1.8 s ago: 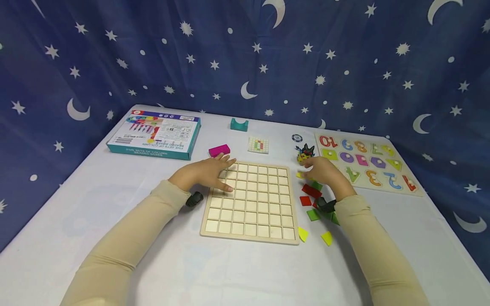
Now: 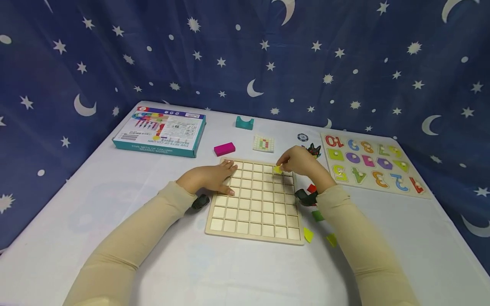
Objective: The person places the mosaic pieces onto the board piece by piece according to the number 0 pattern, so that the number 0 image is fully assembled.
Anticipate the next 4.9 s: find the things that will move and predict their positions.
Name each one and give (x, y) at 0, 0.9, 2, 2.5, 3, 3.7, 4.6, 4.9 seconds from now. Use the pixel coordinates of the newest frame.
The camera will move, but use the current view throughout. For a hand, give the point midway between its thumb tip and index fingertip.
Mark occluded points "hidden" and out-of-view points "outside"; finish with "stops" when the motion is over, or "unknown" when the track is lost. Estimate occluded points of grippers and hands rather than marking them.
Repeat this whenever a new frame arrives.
yellow quarter-circle tile: (277, 170) (248, 175) stops
yellow quarter-circle tile: (320, 178) (320, 178) hidden (319, 178) (317, 178) (299, 177) (268, 176) (268, 178)
right hand: (278, 167) (247, 172) (296, 174) (317, 176) (315, 180) (299, 174) (265, 173) (265, 174)

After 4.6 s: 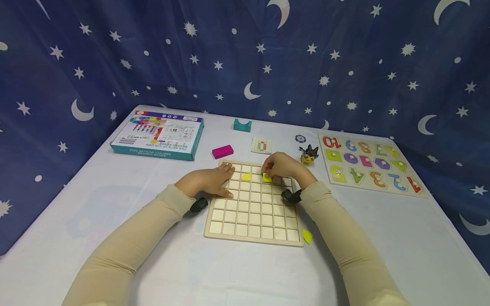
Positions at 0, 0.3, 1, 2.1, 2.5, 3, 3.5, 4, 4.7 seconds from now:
red square tile: (311, 191) (311, 191) (311, 191) (311, 191) (311, 191) (308, 188) (303, 183) (277, 177) (257, 176)
right hand: (263, 175) (263, 176) (296, 181) (320, 191) (314, 190) (306, 189) (303, 180) (276, 174) (256, 174)

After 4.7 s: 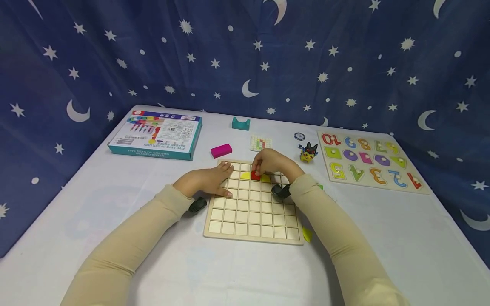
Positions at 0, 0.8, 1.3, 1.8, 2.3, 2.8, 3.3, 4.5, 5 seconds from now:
red square tile: (318, 195) (318, 195) (318, 195) (318, 195) (316, 193) (291, 186) (268, 184) stops
right hand: (255, 173) (292, 182) (316, 194) (316, 196) (315, 191) (290, 183) (267, 180) (286, 185) (304, 196)

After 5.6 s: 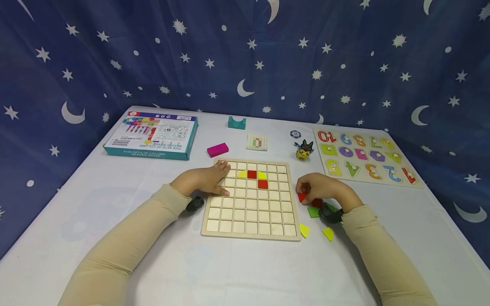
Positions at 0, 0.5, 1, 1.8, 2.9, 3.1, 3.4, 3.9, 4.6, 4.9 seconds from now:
red square tile: (303, 197) (303, 196) (294, 191) (265, 192) stops
red square tile: (317, 202) (317, 202) (317, 202) (317, 202) (317, 202) (317, 202) (317, 202) (317, 201) (314, 199) (303, 196)
right hand: (300, 199) (303, 194) (294, 188) (263, 188) (283, 194) (301, 197) (315, 199) (313, 203) (313, 197) (304, 193)

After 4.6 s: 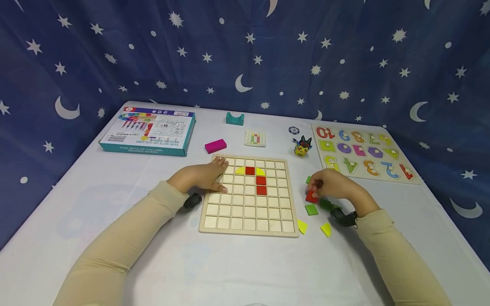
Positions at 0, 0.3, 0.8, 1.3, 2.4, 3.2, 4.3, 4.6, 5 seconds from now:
red square tile: (312, 196) (301, 193) (273, 194) (263, 200) stops
yellow quarter-circle tile: (326, 229) (326, 229) (326, 229) (326, 229) (326, 229) (326, 229) (323, 226) (323, 226) (308, 215)
right hand: (312, 194) (302, 190) (273, 190) (260, 196) (279, 199) (320, 225) (320, 227) (320, 226) (309, 215)

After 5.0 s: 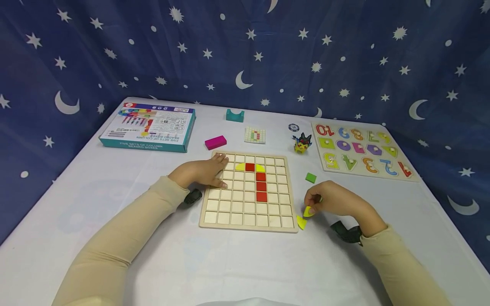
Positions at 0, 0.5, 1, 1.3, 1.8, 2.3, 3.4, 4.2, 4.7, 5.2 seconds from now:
yellow quarter-circle tile: (308, 212) (276, 204) (262, 208) stops
green square tile: (311, 206) (311, 206) (311, 206) (311, 206) (311, 206) (311, 206) (310, 205) (299, 202) (272, 198) (251, 203)
right hand: (308, 211) (276, 202) (260, 206) (258, 206) (258, 205) (287, 202) (307, 207) (299, 199) (270, 193) (248, 199)

